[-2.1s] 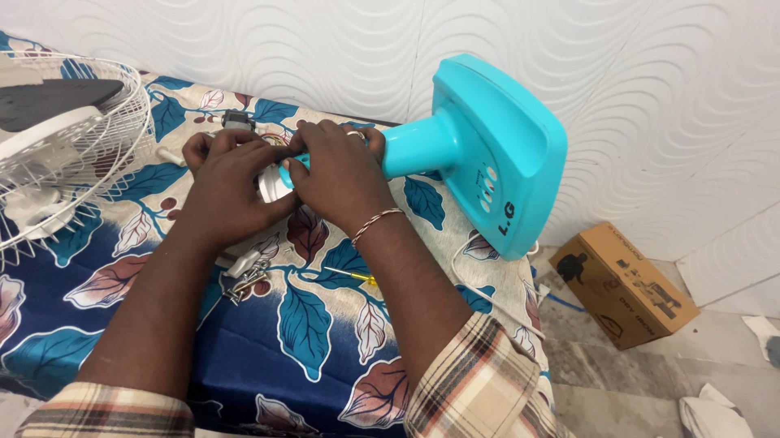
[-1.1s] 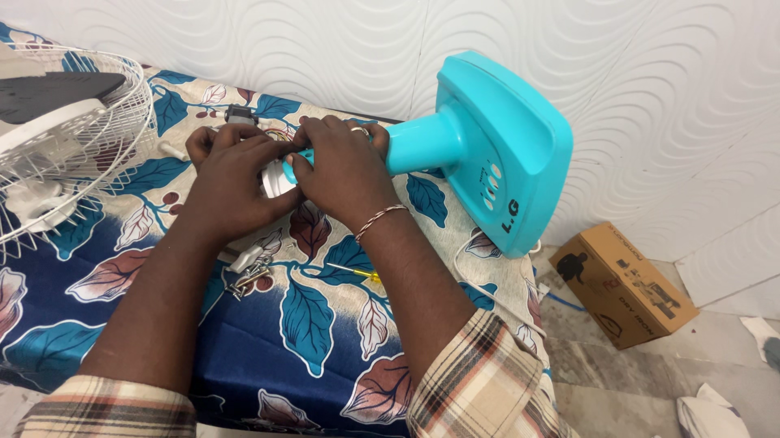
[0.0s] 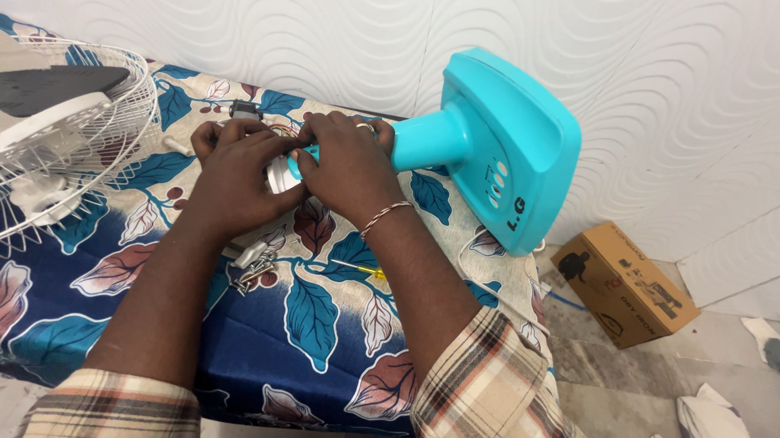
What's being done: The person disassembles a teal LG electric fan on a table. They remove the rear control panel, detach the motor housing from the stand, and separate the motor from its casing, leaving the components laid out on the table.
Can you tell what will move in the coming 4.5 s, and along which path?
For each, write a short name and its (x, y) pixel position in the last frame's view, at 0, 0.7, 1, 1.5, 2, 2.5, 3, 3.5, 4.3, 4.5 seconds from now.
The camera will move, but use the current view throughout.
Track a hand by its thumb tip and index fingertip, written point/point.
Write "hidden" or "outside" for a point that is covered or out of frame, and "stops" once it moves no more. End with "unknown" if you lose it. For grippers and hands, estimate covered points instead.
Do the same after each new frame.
right hand: (298, 159)/(305, 139) (298, 158)/(305, 134) (297, 157)/(306, 136) (296, 157)/(306, 134) (297, 157)/(307, 136) (297, 158)/(307, 136) (297, 157)/(306, 135) (297, 157)/(307, 135) (741, 256)/(753, 242) (595, 257)/(596, 251)

